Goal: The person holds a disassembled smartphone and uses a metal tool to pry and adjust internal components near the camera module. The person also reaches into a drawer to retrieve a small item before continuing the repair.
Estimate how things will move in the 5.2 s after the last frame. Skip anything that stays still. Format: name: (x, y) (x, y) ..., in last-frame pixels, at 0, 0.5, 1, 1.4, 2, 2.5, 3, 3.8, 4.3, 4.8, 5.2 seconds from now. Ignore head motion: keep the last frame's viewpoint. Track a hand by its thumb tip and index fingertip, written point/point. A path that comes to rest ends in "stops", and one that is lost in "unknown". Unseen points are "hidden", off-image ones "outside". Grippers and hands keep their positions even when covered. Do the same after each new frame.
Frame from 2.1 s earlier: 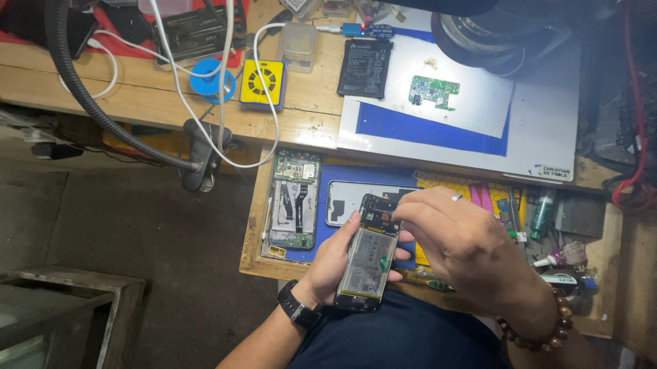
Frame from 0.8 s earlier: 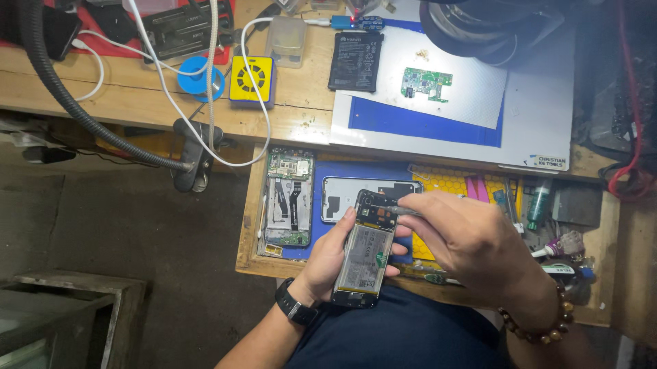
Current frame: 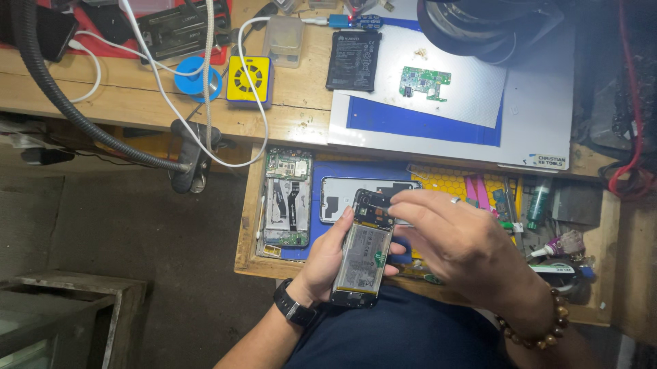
metal screwdriver with red cap: (388, 209) (399, 214) (423, 205) (402, 217) (383, 208) (381, 206) (384, 205) (389, 204) (389, 205) (386, 206) (392, 207)
left hand: (346, 207)/(392, 213) (345, 207)/(392, 215) (332, 202)/(386, 206) (328, 197)/(385, 200) (345, 203)/(373, 184) (345, 203)/(373, 184) (356, 207)/(382, 190) (351, 206)/(378, 189) (350, 206)/(378, 188) (353, 207)/(379, 190) (353, 206)/(382, 192)
right hand: (404, 232)/(397, 209) (403, 231)/(399, 208) (436, 225)/(436, 208) (417, 234)/(416, 225) (393, 226)/(396, 211) (392, 225)/(393, 210) (395, 234)/(384, 221) (392, 220)/(391, 198) (393, 220)/(392, 202) (397, 221)/(390, 200) (398, 225)/(392, 201)

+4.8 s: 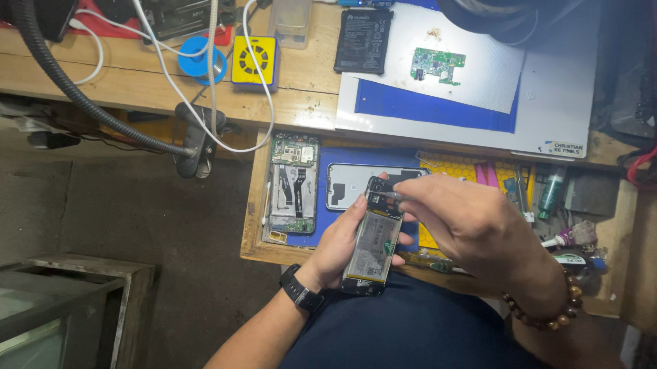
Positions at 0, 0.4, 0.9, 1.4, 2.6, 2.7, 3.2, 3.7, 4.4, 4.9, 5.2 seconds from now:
metal screwdriver with red cap: (394, 196) (400, 197) (397, 193) (418, 198) (411, 187) (412, 188) hidden hidden (423, 191) (423, 192) (435, 185)
left hand: (360, 195)/(387, 179) (360, 195)/(389, 181) (357, 194)/(386, 177) (333, 187)/(395, 192) (345, 189)/(398, 191) (348, 191)/(399, 195) (349, 192)/(396, 193) (349, 193)/(397, 195) (351, 194)/(399, 203) (351, 194)/(399, 199) (351, 192)/(399, 192)
right hand: (405, 211)/(398, 189) (406, 215)/(400, 190) (413, 214)/(408, 194) (429, 211)/(427, 200) (418, 203)/(421, 190) (415, 201)/(420, 189) (424, 200)/(417, 182) (416, 203)/(415, 182) (421, 202)/(422, 183) (419, 207)/(424, 185) (444, 203)/(446, 187)

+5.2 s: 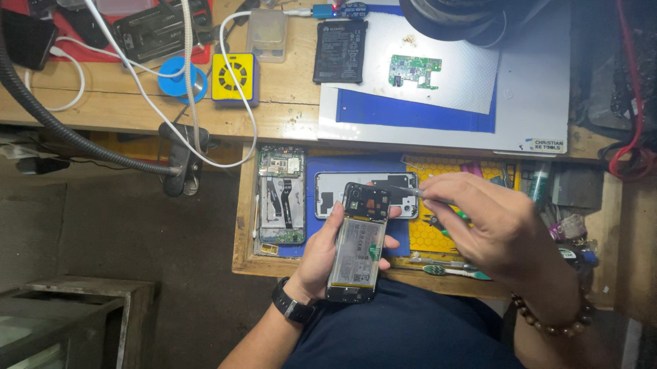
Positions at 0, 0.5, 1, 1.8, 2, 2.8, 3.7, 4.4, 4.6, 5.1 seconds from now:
metal screwdriver with red cap: (417, 192) (386, 196) (383, 195) hidden hidden (386, 196) (381, 196) hidden hidden hidden
left hand: (336, 202)/(386, 199) (337, 202)/(370, 182) (341, 204)/(373, 185) stops
right hand: (427, 209)/(428, 193) (393, 216)/(396, 200) (394, 208)/(395, 195) (394, 200)/(405, 195) (399, 212)/(396, 200) (398, 209)/(390, 188) (393, 216)/(389, 200) (392, 208)/(393, 192) (391, 215)/(391, 198) (391, 209)/(395, 197)

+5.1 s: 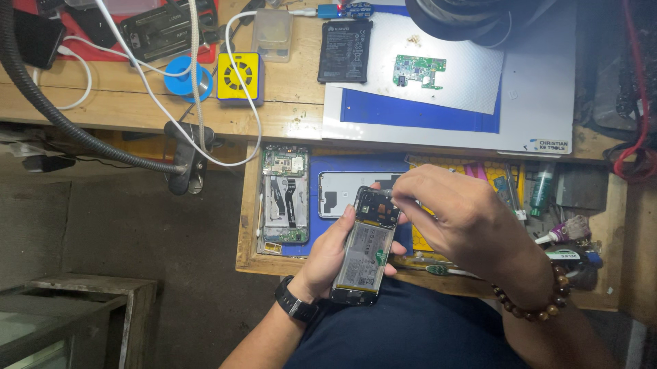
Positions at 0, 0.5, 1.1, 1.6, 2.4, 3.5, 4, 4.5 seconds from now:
opened smartphone with exposed battery: (365, 246) (367, 249) (367, 245) (365, 243) (366, 243) (352, 234) (357, 236) (359, 238)
metal screwdriver with red cap: hidden (396, 196) (381, 190) (381, 192) (400, 200) (397, 204) (478, 189) (371, 178)
left hand: (347, 203)/(380, 186) (348, 209)/(380, 191) (346, 201)/(381, 187) (348, 200)/(382, 186) (348, 201)/(380, 185) (317, 191)/(383, 195) (326, 191)/(382, 188) (331, 195)/(384, 209)
right hand: (395, 207)/(399, 196) (392, 214)/(392, 190) (394, 206)/(388, 186) (394, 204)/(388, 184) (401, 210)/(390, 186) (410, 227)/(406, 215) (479, 197)/(493, 174) (363, 184)/(370, 177)

